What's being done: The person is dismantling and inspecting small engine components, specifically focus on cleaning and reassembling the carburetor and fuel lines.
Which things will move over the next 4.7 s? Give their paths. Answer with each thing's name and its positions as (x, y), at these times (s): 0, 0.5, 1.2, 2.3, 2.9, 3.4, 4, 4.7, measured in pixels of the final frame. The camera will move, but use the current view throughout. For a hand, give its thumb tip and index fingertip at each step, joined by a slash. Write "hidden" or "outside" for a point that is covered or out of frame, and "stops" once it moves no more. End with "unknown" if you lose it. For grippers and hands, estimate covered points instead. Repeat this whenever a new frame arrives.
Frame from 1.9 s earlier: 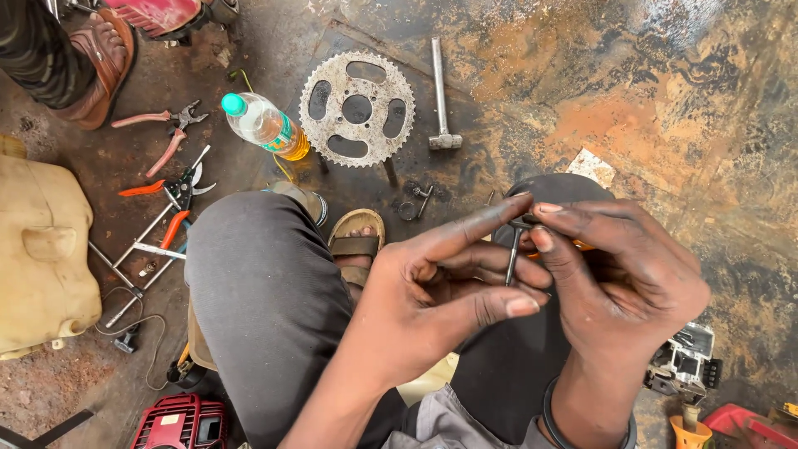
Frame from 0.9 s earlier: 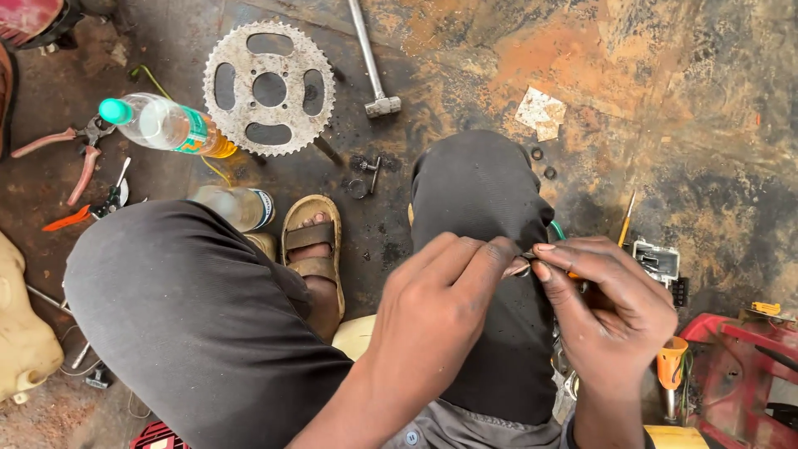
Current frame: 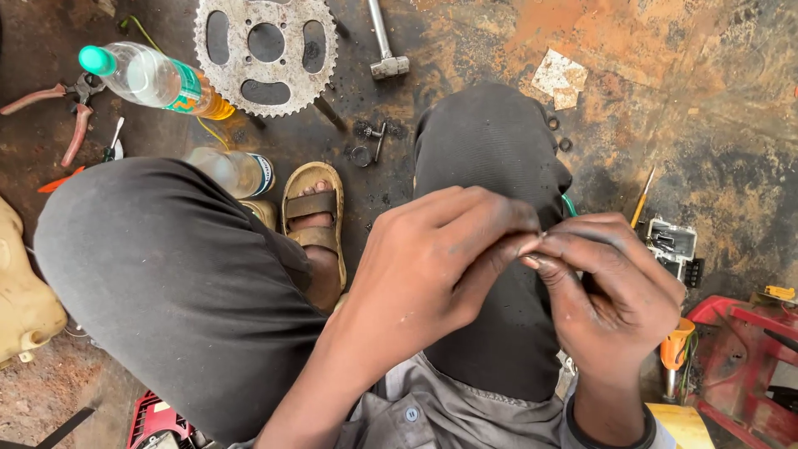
small dark engine valve: hidden hidden (526, 221) (520, 227) (523, 234) (528, 237) (520, 235) (535, 243)
thin orange scraper blade: hidden hidden hidden hidden (510, 271) (510, 277) (521, 312) (529, 294)
left hand: (528, 251)/(533, 230) (524, 243)/(531, 215) (514, 233)/(524, 202) (510, 241)/(519, 220) (516, 245)/(520, 221) (521, 246)/(527, 222) (518, 249)/(517, 222) (523, 257)/(525, 238)
right hand: (527, 247)/(549, 233) (535, 235)/(548, 229) (532, 231)/(542, 226) (540, 259)/(545, 247) (521, 255)/(535, 253) (517, 260)/(537, 256) (522, 286)/(539, 279) (542, 254)/(562, 253)

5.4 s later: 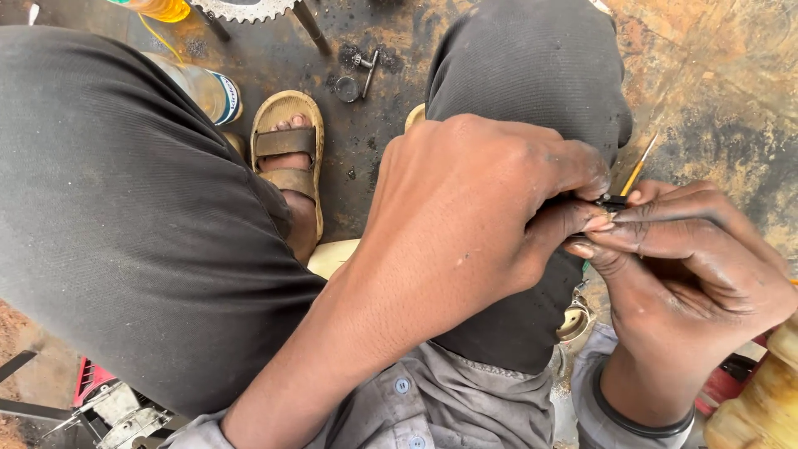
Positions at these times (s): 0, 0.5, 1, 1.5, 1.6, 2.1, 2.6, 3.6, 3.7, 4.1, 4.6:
left hand: (588, 213)/(585, 193) (584, 211)/(568, 200) (601, 214)/(586, 200) (608, 223)/(587, 213) (618, 226)/(600, 214) (611, 230)/(613, 215) (597, 240)/(605, 212) (610, 228)/(613, 210) (607, 228)/(613, 216) (618, 235)/(596, 218) (615, 235)/(596, 223)
right hand: (583, 226)/(607, 217) (593, 233)/(619, 232) (615, 224)/(616, 234) (603, 246)/(616, 256) (609, 252)/(620, 259) (610, 262)/(622, 268) (603, 267)/(617, 237) (609, 257)/(618, 250) (618, 254)/(614, 247) (617, 257)/(618, 253) (610, 277)/(614, 263)

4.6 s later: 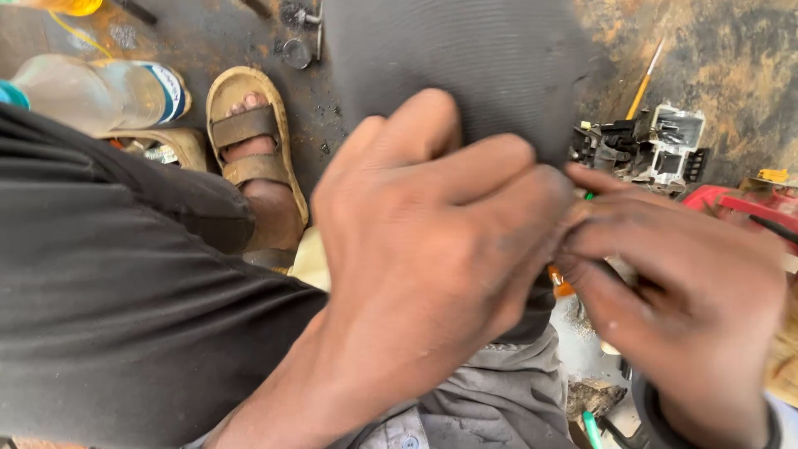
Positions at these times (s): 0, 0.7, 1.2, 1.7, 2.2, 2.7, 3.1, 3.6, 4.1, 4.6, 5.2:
small dark engine valve: hidden hidden hidden (592, 204) (564, 211) hidden hidden hidden (588, 220) (574, 227) (559, 236)
left hand: (568, 224)/(540, 217) (561, 218)/(545, 219) (549, 221)/(531, 214) (591, 214)/(562, 209) (569, 228)/(556, 204) (589, 221)/(579, 197) (610, 228)/(572, 219) (582, 219)/(543, 224) (595, 233)/(561, 226) (578, 226)/(530, 246) (567, 258)/(543, 230)
right hand: (582, 255)/(582, 241) (583, 240)/(584, 223) (577, 248)/(572, 231) (581, 225)/(580, 226) (560, 253)/(558, 242) (560, 235)/(575, 239) (599, 224)/(609, 220) (583, 247)/(585, 244) (568, 247)/(584, 242) (577, 263)/(580, 246) (592, 243)/(612, 229)

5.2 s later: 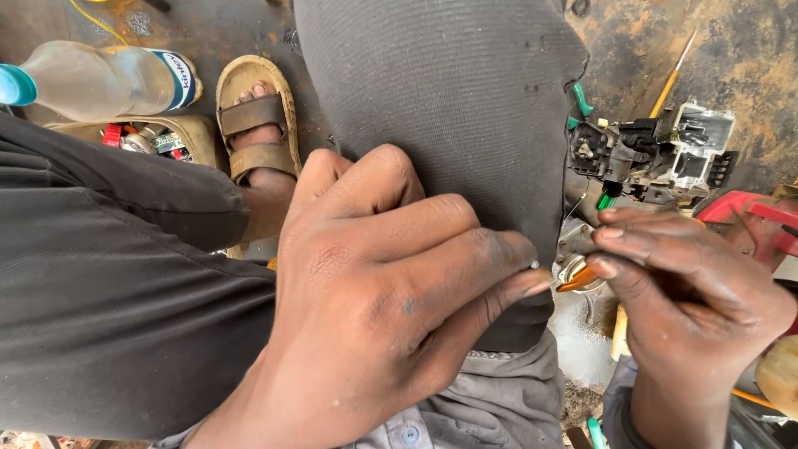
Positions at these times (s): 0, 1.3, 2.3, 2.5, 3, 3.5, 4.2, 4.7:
small dark engine valve: (534, 264) hidden hidden hidden hidden hidden (550, 262) (554, 270)
left hand: (542, 288)/(515, 258) (508, 294)/(514, 269) (533, 270)/(539, 235) (531, 272)/(511, 261) (511, 284)/(505, 257) (562, 285)/(552, 266) (531, 286)/(530, 259) (528, 284)/(531, 260)
right hand: (591, 256)/(613, 243) (554, 270)/(565, 259) (541, 271)/(553, 269) (564, 291)/(558, 266) (551, 288)/(544, 274) (571, 281)/(569, 275) (520, 299)/(534, 283) (561, 294)/(542, 269)

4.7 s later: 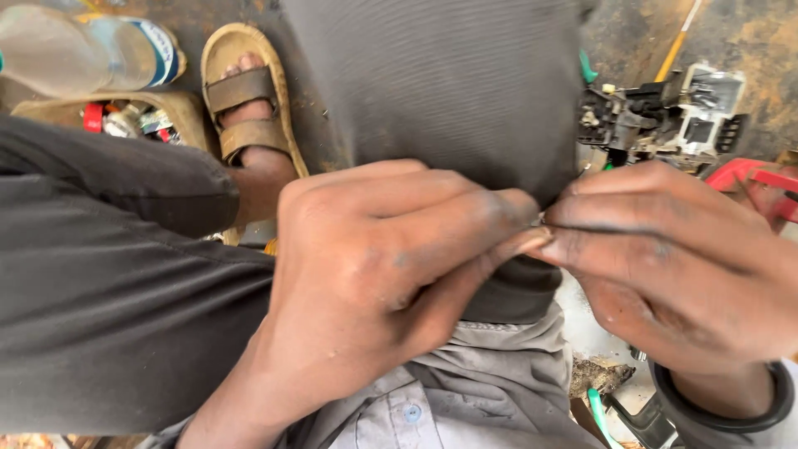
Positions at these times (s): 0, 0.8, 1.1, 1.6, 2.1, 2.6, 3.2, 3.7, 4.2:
left hand: (516, 234)/(517, 207) (525, 231)/(525, 199) (513, 242)/(538, 188) (505, 246)/(525, 207) (520, 245)/(522, 213) (558, 241)/(545, 224) (538, 224)/(528, 202) (546, 239)/(531, 209) (536, 229)/(522, 210)
right hand: (554, 253)/(534, 226) (557, 231)/(560, 225) (597, 239)/(578, 221) (553, 269)/(539, 252) (561, 306)/(549, 280) (588, 245)/(583, 247) (572, 299)/(560, 277) (584, 257)/(594, 245) (574, 282)/(579, 256)

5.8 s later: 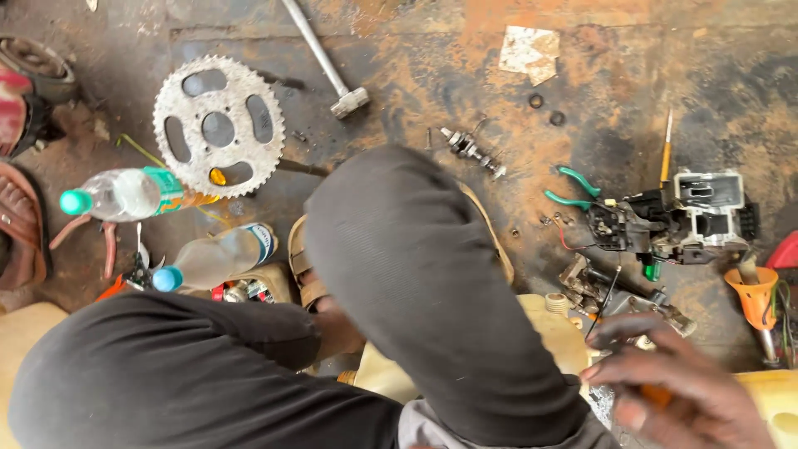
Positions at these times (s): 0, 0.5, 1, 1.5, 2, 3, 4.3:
thin orange scraper blade: (653, 394) hidden hidden hidden hidden hidden (621, 361)
small brownish engine valve: (429, 138) (429, 138) (429, 138) (429, 138) (458, 174) (621, 373) (603, 401)
right hand: (620, 389)/(594, 369) (559, 328)/(564, 311) (516, 200)/(515, 189) (522, 211)/(521, 199) (605, 241)/(622, 225) (671, 367)/(695, 355) (634, 368)/(655, 358)

